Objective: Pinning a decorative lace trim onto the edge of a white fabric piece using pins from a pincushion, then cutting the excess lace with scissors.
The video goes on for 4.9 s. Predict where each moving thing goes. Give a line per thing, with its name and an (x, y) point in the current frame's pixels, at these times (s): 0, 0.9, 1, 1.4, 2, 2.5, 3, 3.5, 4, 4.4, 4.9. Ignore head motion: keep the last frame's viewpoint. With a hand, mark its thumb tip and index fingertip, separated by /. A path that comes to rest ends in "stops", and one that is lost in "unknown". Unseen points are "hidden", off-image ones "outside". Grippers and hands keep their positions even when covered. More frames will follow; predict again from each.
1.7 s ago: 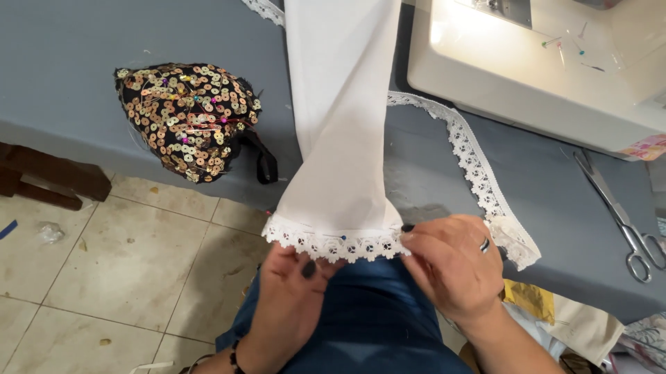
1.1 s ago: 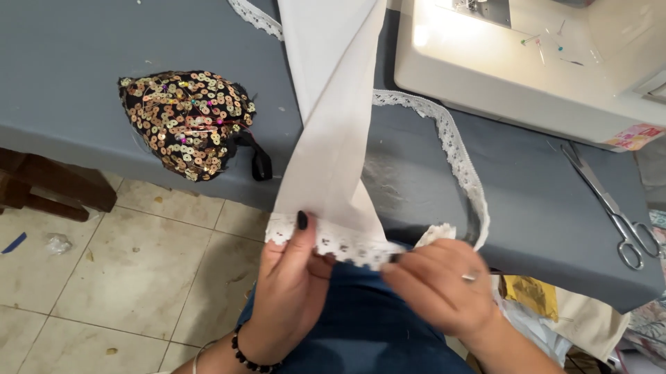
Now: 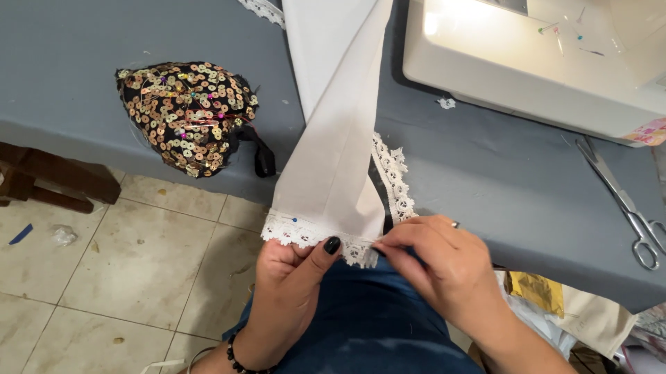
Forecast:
white fabric piece: (338, 119) (333, 125) (332, 124) (334, 120) (334, 121) (325, 123) (326, 125) (329, 125) (328, 122) (326, 117) (356, 75)
white lace trim: (354, 251) (349, 252) (351, 250) (349, 238) (355, 244) (344, 244) (338, 244) (311, 246) (342, 255) (340, 257) (377, 205)
pale-headed sewing pin: (363, 242) hidden hidden hidden hidden hidden (344, 233) (348, 233) hidden hidden hidden
left hand: (339, 242)/(345, 248) (317, 241)/(306, 219) (315, 242)/(302, 235) (305, 235)/(285, 249) (333, 237)/(310, 201) (322, 238)/(292, 217) (320, 240)/(291, 213) (333, 247)/(308, 212) (331, 244)/(322, 228) (319, 242)/(315, 202) (342, 199)/(341, 165)
right hand: (384, 250)/(387, 240) (382, 261)/(388, 262) (393, 260)/(400, 258) (398, 248)/(401, 244) (394, 252)/(388, 246) (388, 268)/(376, 263) (369, 245)/(362, 239) (360, 242)/(353, 234) (365, 245)/(363, 243) (341, 286)/(369, 225) (436, 201)/(439, 160)

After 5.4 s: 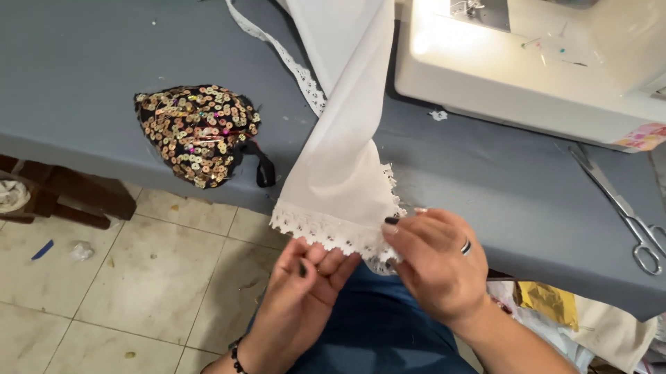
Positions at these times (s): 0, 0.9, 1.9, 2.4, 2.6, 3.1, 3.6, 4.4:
white fabric piece: (347, 114) (362, 93) (341, 115) (335, 114) (336, 117) (335, 112) (335, 116) (338, 118)
white lace trim: (354, 241) (401, 189) (361, 242) (358, 245) (362, 247) (359, 247) (369, 249) (380, 252)
left hand: (306, 259)/(309, 248) (358, 191)/(348, 165) (323, 233)/(304, 242) (332, 234)/(340, 215) (346, 236)/(350, 239) (332, 231)/(344, 233) (353, 240)/(361, 229) (368, 242)/(368, 223)
right hand: (392, 243)/(388, 230) outside (402, 251)/(406, 238) (396, 244)/(403, 242) (397, 247)/(403, 248) (396, 244)/(399, 245) (401, 243)/(401, 247) (403, 243)/(403, 247)

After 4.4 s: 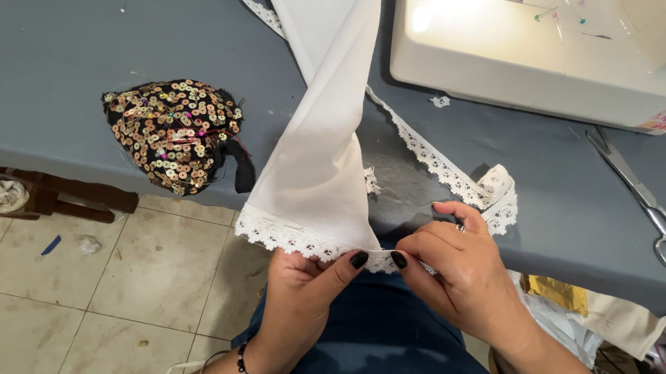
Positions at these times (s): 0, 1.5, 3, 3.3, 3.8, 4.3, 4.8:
white fabric piece: (328, 114) (332, 86) (320, 121) (319, 120) (321, 119) (326, 119) (326, 123)
white lace trim: (377, 261) (352, 253) (344, 249) (344, 253) (360, 251) (380, 258) (378, 257)
pale-headed sewing pin: (286, 225) hidden hidden hidden hidden (301, 233) (302, 237)
green-headed sewing pin: (542, 16) hidden hidden hidden hidden hidden (398, 276)
left hand: (363, 252)/(363, 229) (367, 257)/(363, 248) (375, 251)/(374, 248) (373, 259)/(372, 240) (326, 232)/(335, 268) (360, 250)/(365, 231) (360, 250)/(365, 226)
right hand: (402, 250)/(402, 254) (407, 251)/(404, 254) (462, 280)/(463, 272) (430, 271)/(434, 265) (422, 247)/(430, 250) (416, 246)/(428, 245) (398, 293)/(416, 290)

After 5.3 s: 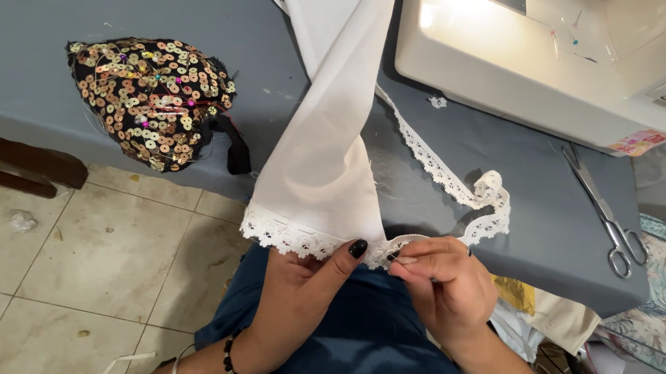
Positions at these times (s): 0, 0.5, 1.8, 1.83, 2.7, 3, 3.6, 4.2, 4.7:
white fabric piece: (330, 114) (333, 113) (338, 61) (341, 62) (316, 116) (317, 121) (327, 120) (322, 121) (351, 98)
white lace trim: (375, 255) (377, 259) (331, 246) (328, 253) (308, 270) (319, 279) (346, 270) (350, 265) (418, 207)
green-headed sewing pin: (389, 258) (388, 251) hidden hidden (283, 256) (320, 264) (342, 260) hidden hidden
left hand: (360, 246)/(351, 204) (360, 249)/(348, 199) (248, 220)/(252, 168) (260, 234)/(254, 172) (266, 257)/(245, 241) (310, 260)/(311, 226) (330, 251)/(326, 283) (335, 259)/(332, 253) (392, 206)/(396, 192)
right hand: (394, 262)/(410, 269) (397, 256)/(401, 249) (390, 258)/(381, 220) (381, 266)/(372, 229) (347, 309)/(340, 286) (343, 321)/(338, 298) (404, 286)/(397, 279) (404, 266)/(397, 267) (522, 200)/(550, 173)

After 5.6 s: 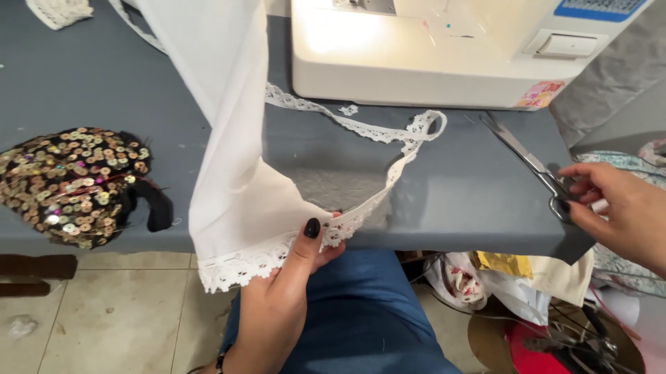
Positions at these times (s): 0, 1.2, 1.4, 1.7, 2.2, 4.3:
white fabric piece: (234, 119) (231, 134) (234, 139) (237, 142) (241, 141) (213, 150)
white lace trim: (343, 224) (350, 230) (347, 232) (347, 234) (353, 235) (236, 291)
silver scissors: (541, 171) (363, 272) (359, 270) (365, 270) (371, 274) (512, 184)
left hand: (315, 229)/(324, 208) (327, 242)/(330, 223) (328, 241)/(335, 231) (332, 239)/(340, 242) (327, 239)/(346, 249) (211, 280)/(216, 267)
right hand: (566, 207)/(561, 175) (371, 337)/(362, 306) (358, 334)/(362, 305) (357, 334)/(371, 305) (353, 329)/(375, 312) unknown

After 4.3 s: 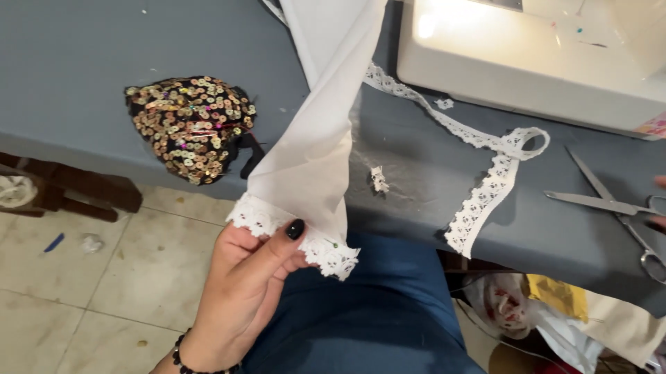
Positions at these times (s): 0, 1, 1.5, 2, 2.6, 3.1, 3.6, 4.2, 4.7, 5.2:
white fabric piece: (325, 109) (348, 100) (357, 79) (359, 110) (356, 145) (354, 125) (369, 93) (387, 85) (387, 64) (356, 51)
white lace trim: (317, 247) (360, 248) (373, 247) (386, 268) (348, 269) (404, 277) (494, 263) (484, 269) (517, 220) (490, 237)
left hand: (300, 231)/(302, 221) (369, 313)/(370, 275) (314, 243)/(316, 217) (483, 350)/(493, 324) (342, 283)/(315, 258) (357, 285)/(351, 282) (466, 290)/(466, 282) (457, 269)/(452, 268) (512, 273)/(498, 264) (481, 189)/(490, 177)

